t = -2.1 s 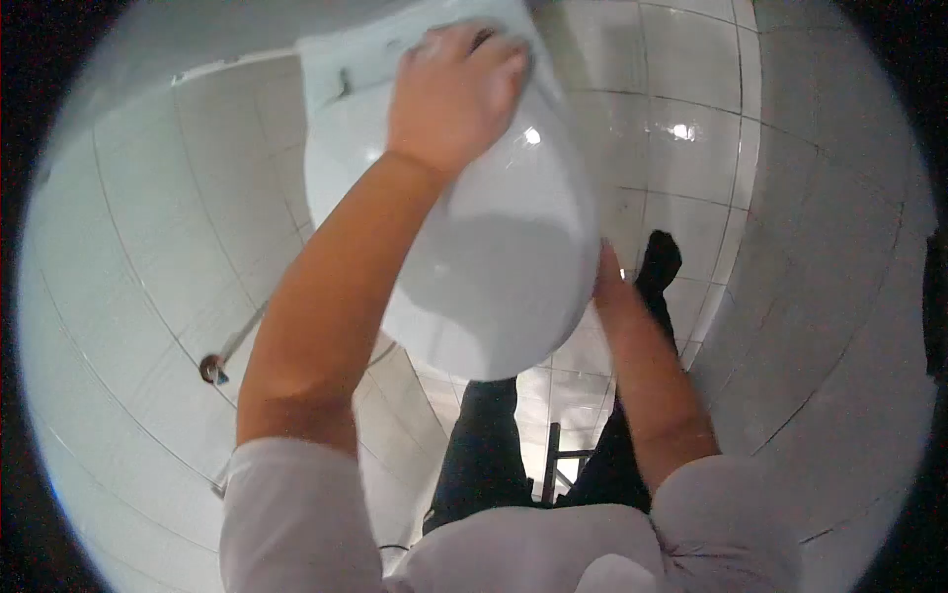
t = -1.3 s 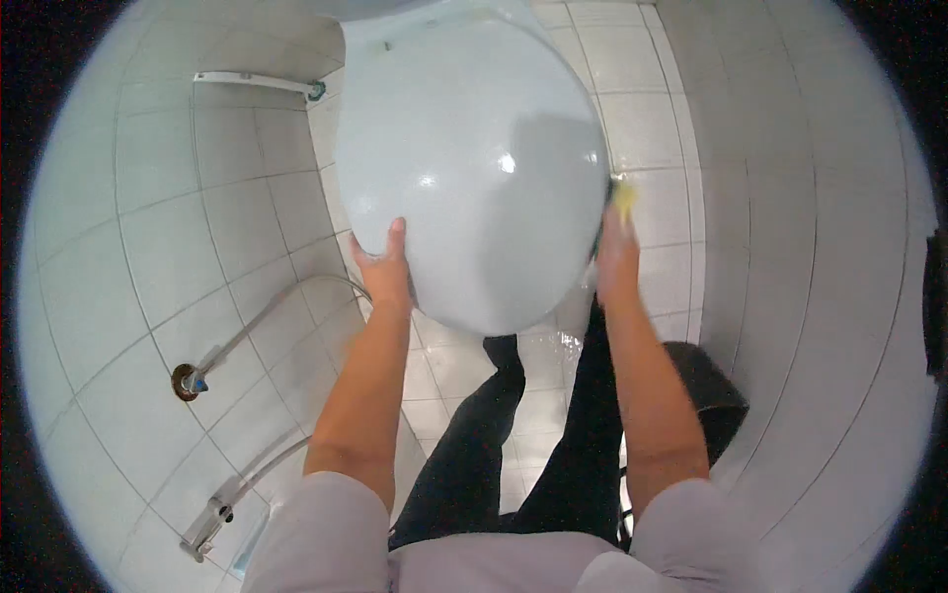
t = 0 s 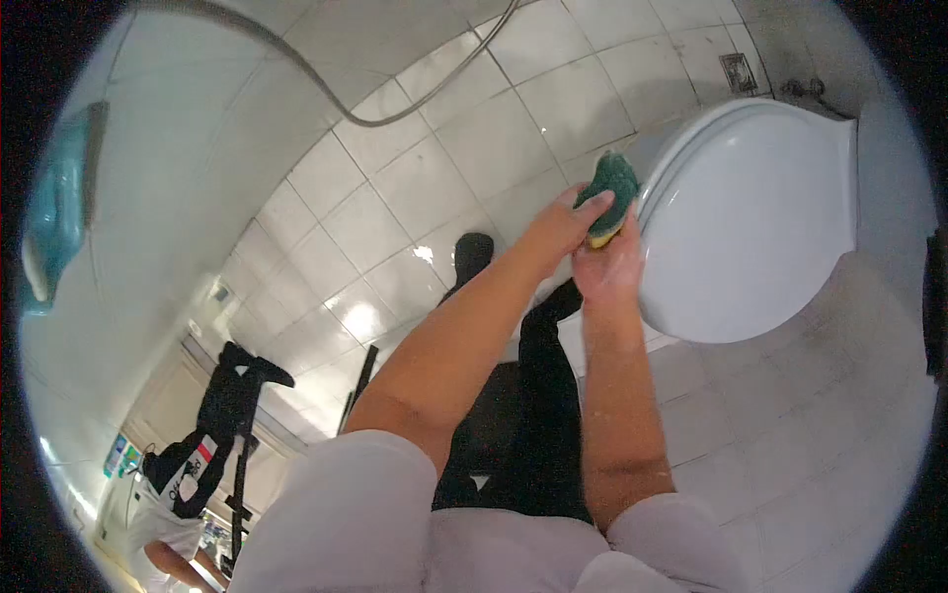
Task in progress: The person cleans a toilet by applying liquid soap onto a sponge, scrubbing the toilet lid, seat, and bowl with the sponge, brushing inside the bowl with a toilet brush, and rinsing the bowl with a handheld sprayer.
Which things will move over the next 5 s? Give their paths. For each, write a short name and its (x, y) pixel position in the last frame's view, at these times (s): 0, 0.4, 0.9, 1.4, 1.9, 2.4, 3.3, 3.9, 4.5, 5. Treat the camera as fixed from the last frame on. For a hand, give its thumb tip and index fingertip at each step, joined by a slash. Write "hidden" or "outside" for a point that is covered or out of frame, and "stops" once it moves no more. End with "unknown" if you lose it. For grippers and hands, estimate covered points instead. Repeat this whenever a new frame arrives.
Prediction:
yellow and green sponge: (607, 196) (643, 110) (701, 28) (685, 24) (698, 16) (655, 15) (605, 207) (601, 176) (604, 149) (629, 79)
left hand: (607, 192)/(590, 191) (644, 152)/(633, 116) (712, 65)/(684, 39) (689, 30)/(684, 26) (707, 24)/(700, 25) (679, 24)/(649, 22) (624, 252)/(598, 210) (596, 178)/(598, 177) (604, 159)/(600, 153) (626, 80)/(625, 95)
right hand: (605, 205)/(600, 191) (721, 72)/(720, 40) (746, 7)/(733, 2) (793, 69)/(808, 40) (779, 69)/(800, 38) (767, 51)/(782, 19) (782, 67)/(796, 41) unknown

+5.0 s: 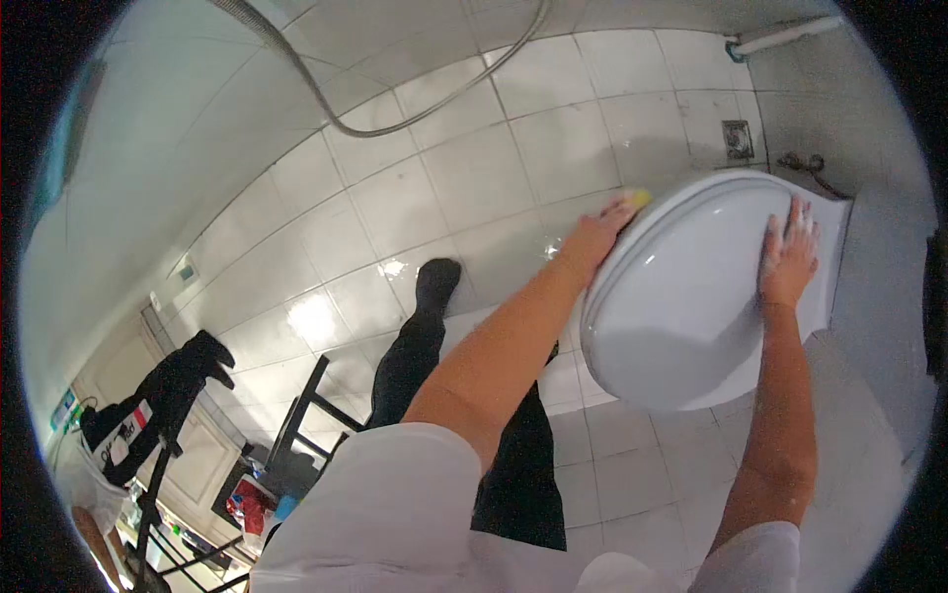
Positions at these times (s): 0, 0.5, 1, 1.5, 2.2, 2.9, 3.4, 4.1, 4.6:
yellow and green sponge: (635, 202) (638, 219) (639, 231) (606, 229) (679, 204) (627, 188) (663, 220) (644, 230) (629, 266)
left hand: (631, 207)/(628, 210) (636, 211)/(644, 224) (636, 259)/(638, 235) (631, 242)/(631, 228) (667, 218)/(668, 211) (633, 202)/(632, 195) (657, 239)/(664, 226) (632, 249)/(640, 230) (642, 259)/(628, 239)
right hand: (766, 219)/(793, 194) (692, 240)/(706, 189) (687, 239)/(704, 189) (691, 238)/(709, 189) (698, 242)/(721, 200) (695, 237)/(717, 202) (698, 241)/(720, 202) (718, 237)/(730, 188) (720, 230)/(730, 179)

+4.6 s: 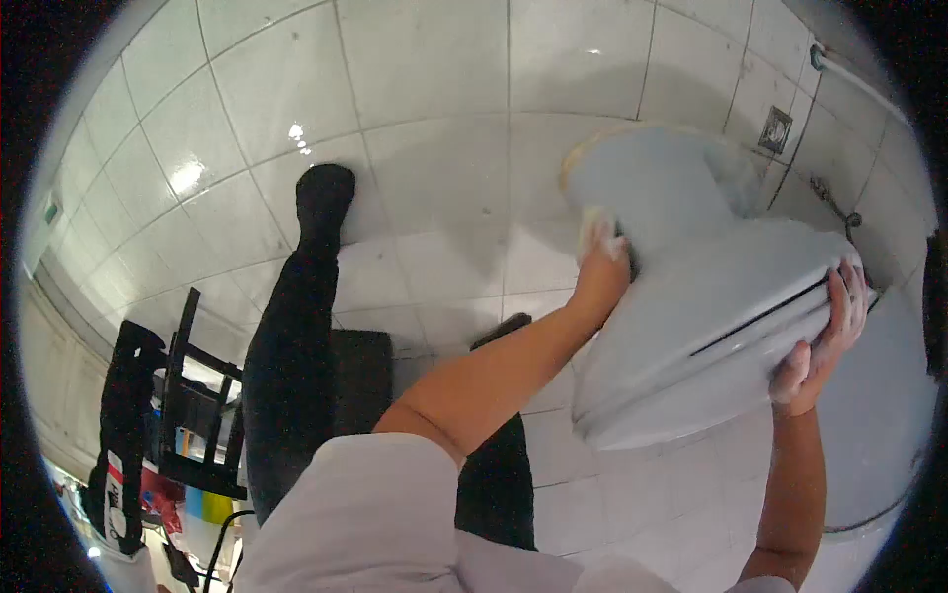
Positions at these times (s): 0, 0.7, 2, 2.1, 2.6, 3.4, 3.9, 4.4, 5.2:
yellow and green sponge: (603, 234) (677, 244) hidden hidden (683, 159) (681, 131) (758, 231) (812, 380) (801, 304)
left hand: (623, 232)/(611, 197) (655, 264)/(661, 252) (629, 303)/(644, 312) (635, 260)/(644, 263) (673, 182)/(675, 173) (692, 176)/(681, 168) (749, 290)/(729, 243) (790, 402)/(813, 364) (797, 345)/(823, 323)
right hand: (802, 338)/(834, 265) (801, 335)/(834, 264) (805, 334)/(834, 258) (807, 332)/(835, 258) (786, 333)/(816, 267) (774, 336)/(801, 276) (792, 329)/(830, 282) (825, 380)/(829, 350) (799, 313)/(809, 296)

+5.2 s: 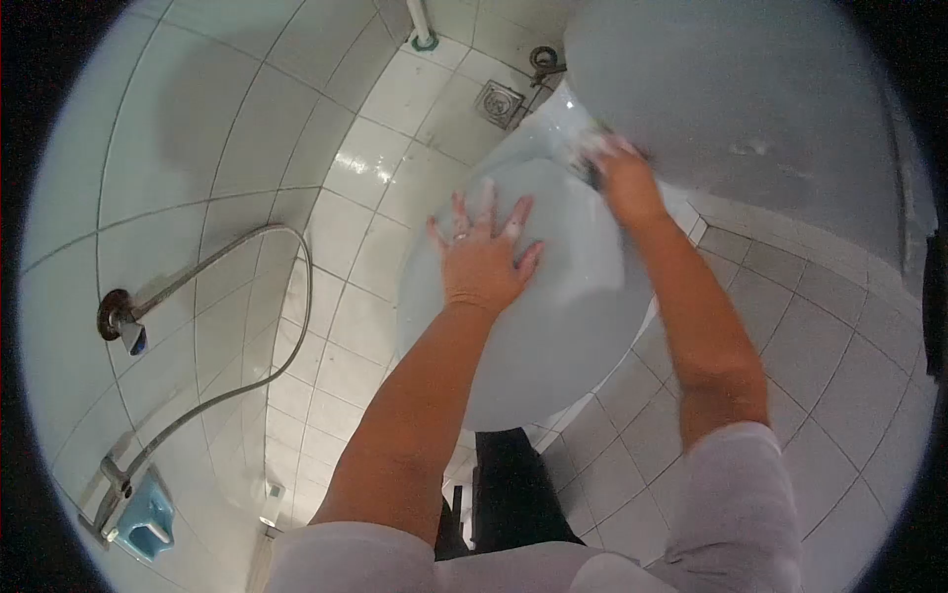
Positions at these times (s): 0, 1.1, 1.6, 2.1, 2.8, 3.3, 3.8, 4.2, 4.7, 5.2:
yellow and green sponge: (591, 163) (618, 190) (665, 211) (652, 249) (535, 134) (521, 140) (433, 214) (544, 161) (601, 182) (657, 241)
left hand: (539, 240)/(528, 194) (532, 241)/(523, 197) (526, 240)/(520, 195) (527, 241)/(522, 196) (531, 245)/(523, 197) (494, 309)/(484, 267) (456, 360)/(439, 323) (422, 331)/(407, 306) (452, 246)/(450, 218) (492, 267)/(495, 226)
right hand: (604, 166)/(586, 147) (626, 195)/(621, 177) (667, 213)/(670, 194) (657, 244)/(659, 226) (556, 119)/(550, 100) (512, 138)/(499, 124) (436, 219)/(434, 208) (538, 172)/(537, 148) (580, 214)/(592, 182) (640, 270)/(663, 252)

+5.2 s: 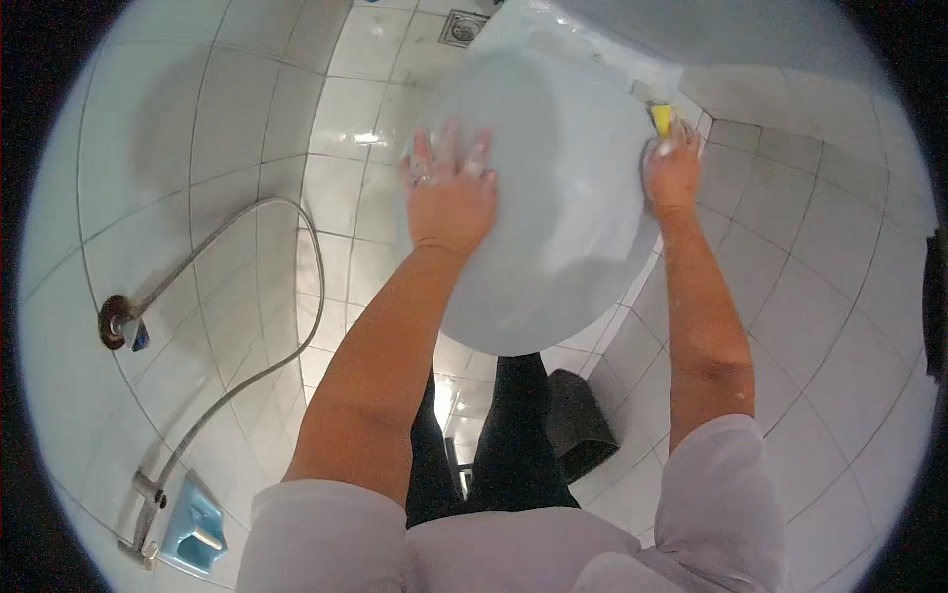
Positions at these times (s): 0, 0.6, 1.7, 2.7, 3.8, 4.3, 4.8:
yellow and green sponge: (662, 120) (570, 67) (579, 369) (718, 390) hidden hidden (692, 74)
white toilet lid: (536, 203) (536, 203) (539, 235) (582, 232) (781, 7) outside (823, 28)
left hand: (488, 171)/(482, 127) (451, 156)/(431, 121) (398, 293)/(407, 288) (404, 307)/(395, 238) unknown
right hand: (650, 153)/(670, 131) (550, 106)/(552, 72) (574, 407)/(553, 383) (667, 490)/(698, 413) unknown

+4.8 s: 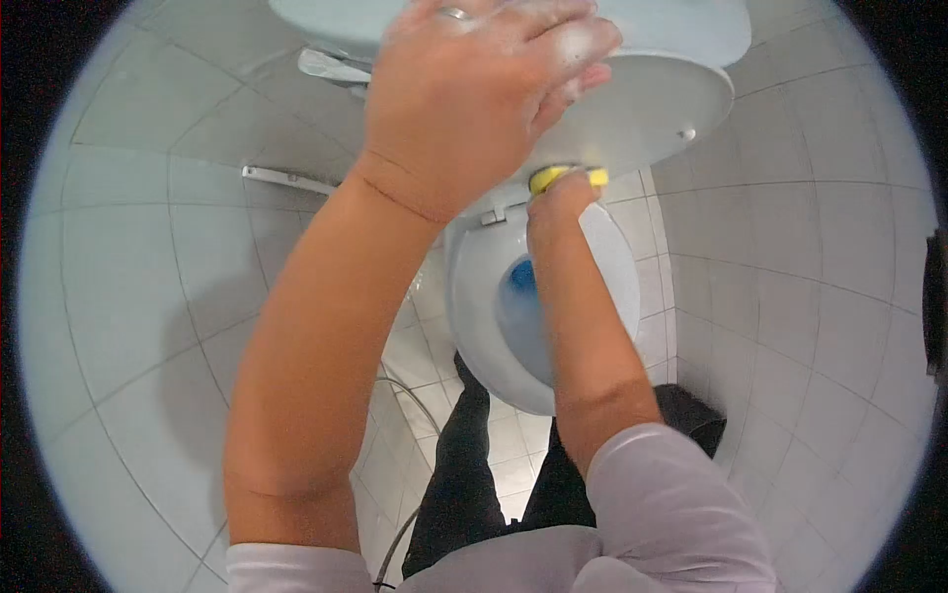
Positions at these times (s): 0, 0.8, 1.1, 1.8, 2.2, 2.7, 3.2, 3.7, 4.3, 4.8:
yellow and green sponge: (569, 179) (525, 186) (593, 183) hidden hidden (649, 123) (448, 270) (512, 230) (646, 303) (717, 308)
white toilet lid: (592, 116) (594, 118) (595, 118) (593, 125) (587, 126) (568, 138) (512, 147) stops
left hand: (598, 67)/(604, 25) (589, 66)/(582, 29) (599, 62)/(589, 28) (587, 76)/(593, 37) (558, 94)/(601, 60) (562, 94)/(583, 52) (443, 201)/(394, 171) (483, 306)/(445, 276) (498, 470)/(475, 437) outside
right hand: (582, 154)/(604, 162) (507, 173)/(527, 183) (570, 167)/(570, 170) (407, 212)/(402, 182) (458, 202)/(446, 190) (558, 141)/(594, 114) (475, 275)/(456, 265) (529, 239)/(511, 232) (652, 303)/(641, 291) (723, 296)/(713, 269)

